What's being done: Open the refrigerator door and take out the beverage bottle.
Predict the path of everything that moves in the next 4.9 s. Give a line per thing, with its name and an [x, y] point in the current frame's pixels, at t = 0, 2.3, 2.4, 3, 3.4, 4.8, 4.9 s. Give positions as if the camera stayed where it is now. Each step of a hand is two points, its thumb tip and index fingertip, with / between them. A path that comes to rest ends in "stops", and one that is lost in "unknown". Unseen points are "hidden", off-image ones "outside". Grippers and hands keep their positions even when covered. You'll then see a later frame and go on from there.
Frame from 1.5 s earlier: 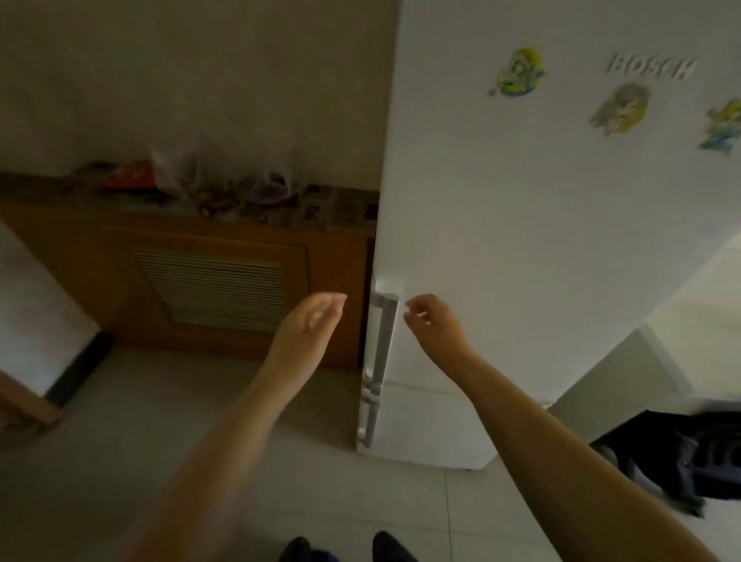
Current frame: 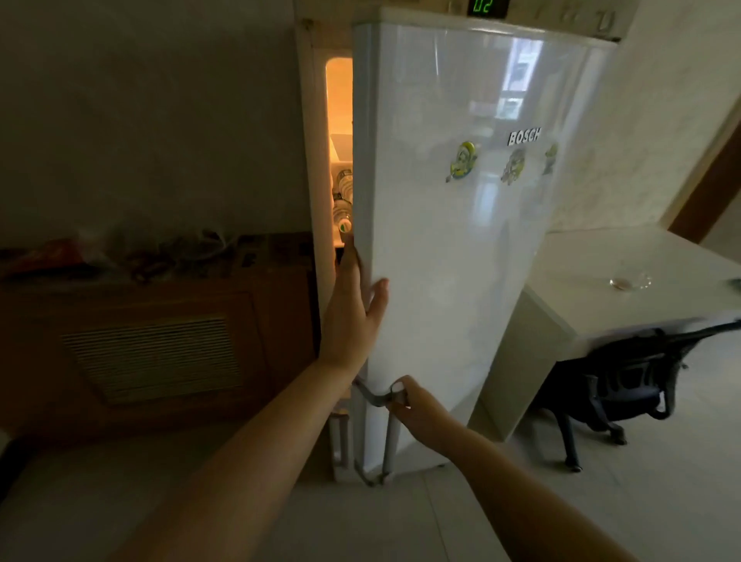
white upper refrigerator door: [446, 243] [676, 286] [674, 286] [644, 271] stops
left hand: [386, 278]/[354, 234] [665, 354]/[681, 309] [669, 351]/[686, 303] outside outside outside outside
right hand: [387, 400]/[390, 394] outside outside outside outside outside outside

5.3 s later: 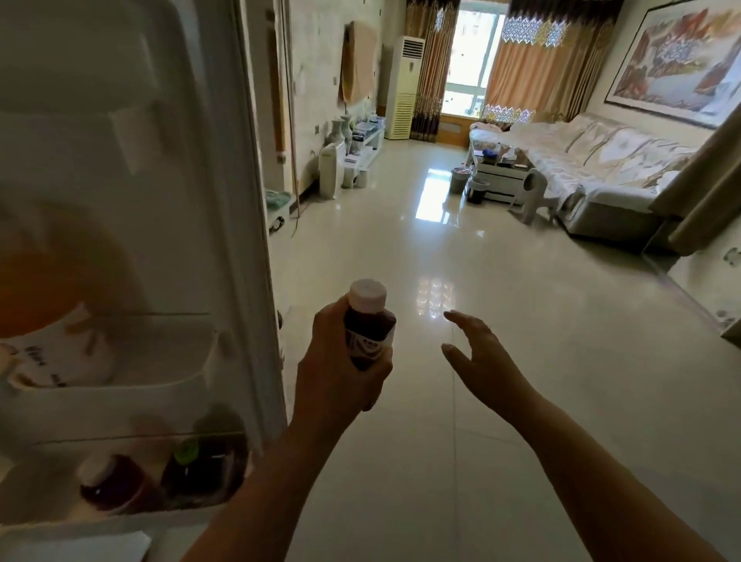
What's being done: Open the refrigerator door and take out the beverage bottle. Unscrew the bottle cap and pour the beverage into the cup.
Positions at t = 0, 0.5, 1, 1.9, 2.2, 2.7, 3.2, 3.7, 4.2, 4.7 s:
dark juice bottle: [366, 344] [372, 316] [343, 280] [243, 240] [205, 241] [180, 228] [172, 237] [166, 248] [162, 241] [166, 240]
white bottle cap: [367, 295] [374, 269] [342, 239] [240, 205] [200, 202] [176, 185] [161, 193] [150, 207] [148, 200] [153, 194]
left hand: [391, 354]/[360, 296] [396, 307]/[369, 273] [361, 269]/[340, 240] [259, 222]/[234, 209] [219, 224]/[192, 216] [194, 213]/[163, 199] [185, 221]/[155, 211] [175, 228]/[147, 223] [172, 222]/[144, 215] [175, 221]/[148, 214]
right hand: [444, 345]/[446, 310] [421, 280]/[418, 262] [365, 235]/[358, 227] [240, 195]/[228, 192] [200, 199]/[187, 198] [175, 193]/[168, 195] [154, 197]/[160, 201] [146, 213]/[147, 215] [143, 205]/[147, 206] [150, 199]/[145, 202]

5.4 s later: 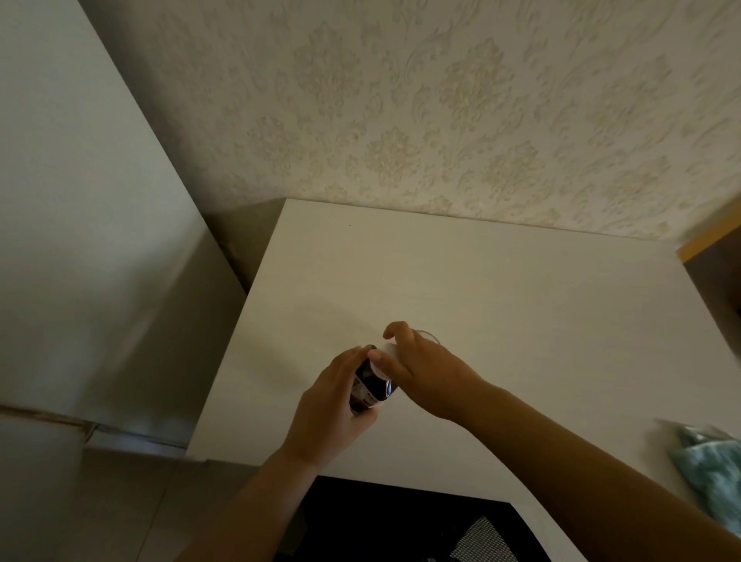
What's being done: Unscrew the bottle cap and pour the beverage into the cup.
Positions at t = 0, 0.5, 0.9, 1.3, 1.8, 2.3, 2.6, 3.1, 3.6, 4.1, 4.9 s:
dark juice bottle: [369, 387] [365, 387] [364, 385] [365, 384] [366, 377] [373, 366] [375, 365] [375, 362] [372, 365] [370, 358] [363, 350]
white bottle cap: [388, 353] [382, 350] [381, 348] [385, 351] [445, 342] [481, 367] [481, 373] [484, 378] stops
left hand: [388, 406]/[371, 350] [387, 404]/[367, 351] [387, 401]/[366, 348] [386, 401]/[363, 345] [380, 396]/[363, 341] [381, 386]/[371, 332] [383, 385]/[373, 332] [382, 384]/[373, 330] [377, 384]/[373, 333] [371, 379]/[375, 327] [362, 377]/[382, 327]
right hand: [370, 350]/[380, 334] [365, 348]/[383, 337] [362, 349]/[381, 336] [373, 362]/[377, 331] [429, 350]/[436, 329] [465, 375]/[476, 355] [473, 378]/[478, 355] [473, 381]/[489, 357] [417, 391]/[442, 350] [418, 385]/[436, 345] [425, 384]/[437, 344]

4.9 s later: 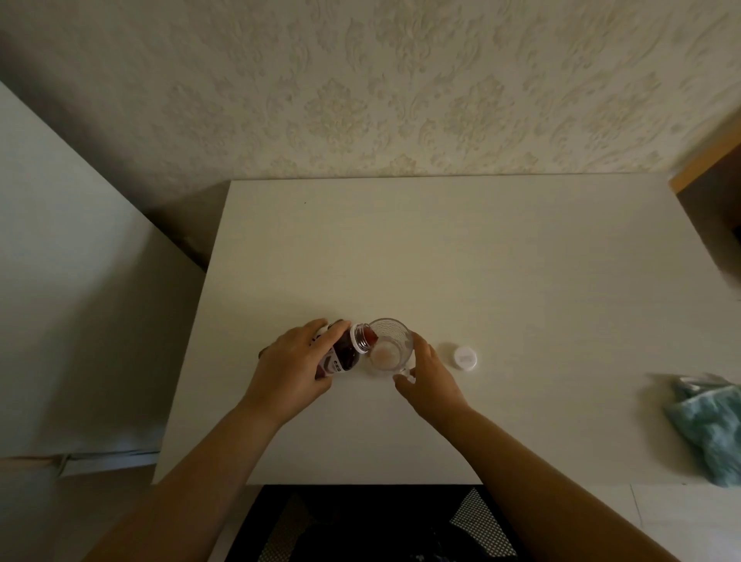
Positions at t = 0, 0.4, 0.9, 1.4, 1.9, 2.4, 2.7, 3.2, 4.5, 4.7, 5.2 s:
dark juice bottle: [322, 351] [317, 348] [315, 348] [311, 348] [311, 349] [320, 350] [336, 350] [329, 365] [346, 394] stops
white bottle cap: [464, 358] [464, 358] [464, 358] [464, 358] [464, 358] [464, 358] [464, 358] [462, 358] [362, 365] [360, 356] [350, 360]
left hand: [326, 380]/[341, 322] [322, 381]/[341, 324] [319, 376]/[343, 323] [316, 367]/[342, 321] [315, 373]/[343, 325] [323, 372]/[341, 317] [341, 374]/[336, 315] [347, 381]/[322, 330] [360, 410]/[345, 354] stops
right hand: [397, 376]/[407, 329] [400, 376]/[406, 331] [400, 377]/[406, 331] [400, 377]/[406, 330] [401, 376]/[406, 330] [399, 389]/[407, 332] [416, 399]/[419, 344] [453, 367]/[460, 340] [354, 370]/[352, 348] [348, 353]/[361, 342] [347, 361]/[345, 342]

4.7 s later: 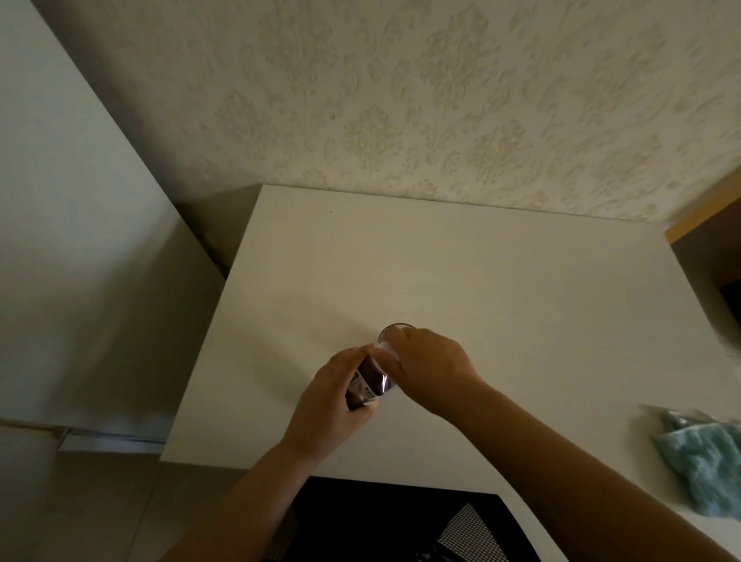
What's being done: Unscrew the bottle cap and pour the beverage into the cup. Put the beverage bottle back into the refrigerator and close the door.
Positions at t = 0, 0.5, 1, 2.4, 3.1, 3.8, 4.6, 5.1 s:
dark juice bottle: [366, 384] [366, 387] [366, 395] [273, 422] outside hidden hidden hidden
white bottle cap: [384, 350] [377, 351] hidden [273, 374] hidden hidden hidden hidden
left hand: [377, 401]/[371, 345] [375, 405]/[372, 347] [377, 413]/[371, 357] [297, 432]/[265, 371] unknown
right hand: [375, 345]/[383, 340] [375, 352]/[371, 337] [366, 355]/[376, 350] [375, 373]/[376, 346] outside unknown

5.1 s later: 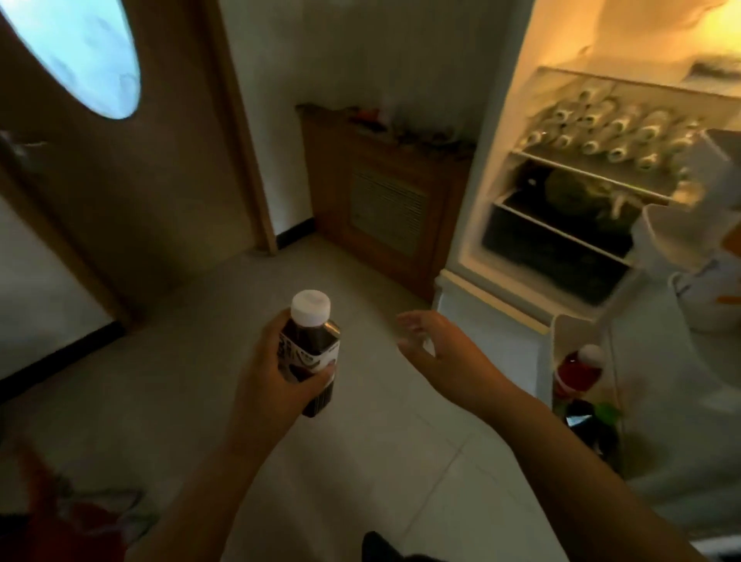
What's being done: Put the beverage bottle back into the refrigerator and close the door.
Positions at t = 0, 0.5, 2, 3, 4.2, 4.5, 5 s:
white upper refrigerator door: [677, 348] [677, 348] [677, 348] [677, 348] outside outside [611, 191]
dark juice bottle: [308, 357] [432, 239] outside outside outside outside hidden
white bottle cap: [310, 307] [447, 205] outside outside outside outside hidden
left hand: [335, 371]/[296, 305] [443, 261]/[440, 209] outside outside outside outside [561, 212]/[610, 189]
right hand: [396, 339]/[396, 314] [485, 255]/[494, 241] [702, 315]/outside [728, 375]/outside outside [715, 416]/outside [510, 295]/[577, 262]

